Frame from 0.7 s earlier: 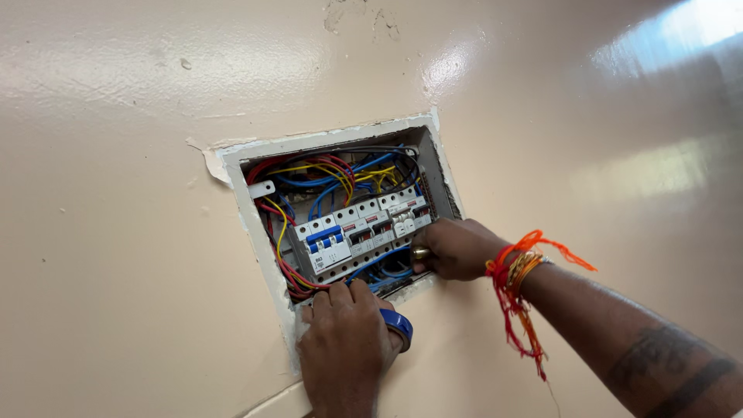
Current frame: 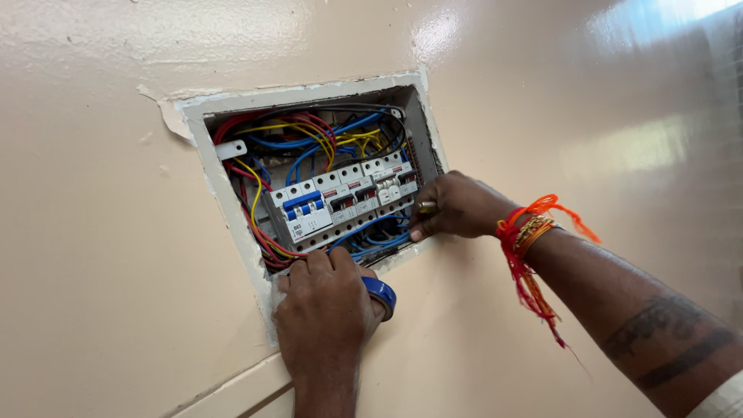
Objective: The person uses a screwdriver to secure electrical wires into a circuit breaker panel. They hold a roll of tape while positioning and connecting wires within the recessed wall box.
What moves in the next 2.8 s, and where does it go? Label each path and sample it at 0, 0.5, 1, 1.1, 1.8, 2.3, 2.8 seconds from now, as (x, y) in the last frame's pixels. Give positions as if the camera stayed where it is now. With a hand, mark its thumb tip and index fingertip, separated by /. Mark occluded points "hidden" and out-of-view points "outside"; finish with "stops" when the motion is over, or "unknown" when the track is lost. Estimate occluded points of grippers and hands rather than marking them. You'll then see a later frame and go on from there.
screwdriver with translucent yellow handle: (428, 208) (418, 200) (426, 205) (429, 199) (376, 225) (441, 354) hidden
left hand: (357, 267)/(338, 277) (360, 265)/(337, 277) (358, 266)/(337, 278) (353, 267)/(339, 278) (357, 273)/(337, 281) (341, 277)/(335, 276) (360, 267)/(342, 273)
right hand: (409, 242)/(410, 229) (409, 238)/(431, 212) (411, 225)/(422, 216) (402, 219)/(418, 214) (366, 248)/(389, 232) (404, 364)/(415, 340) (705, 377)/(729, 374)

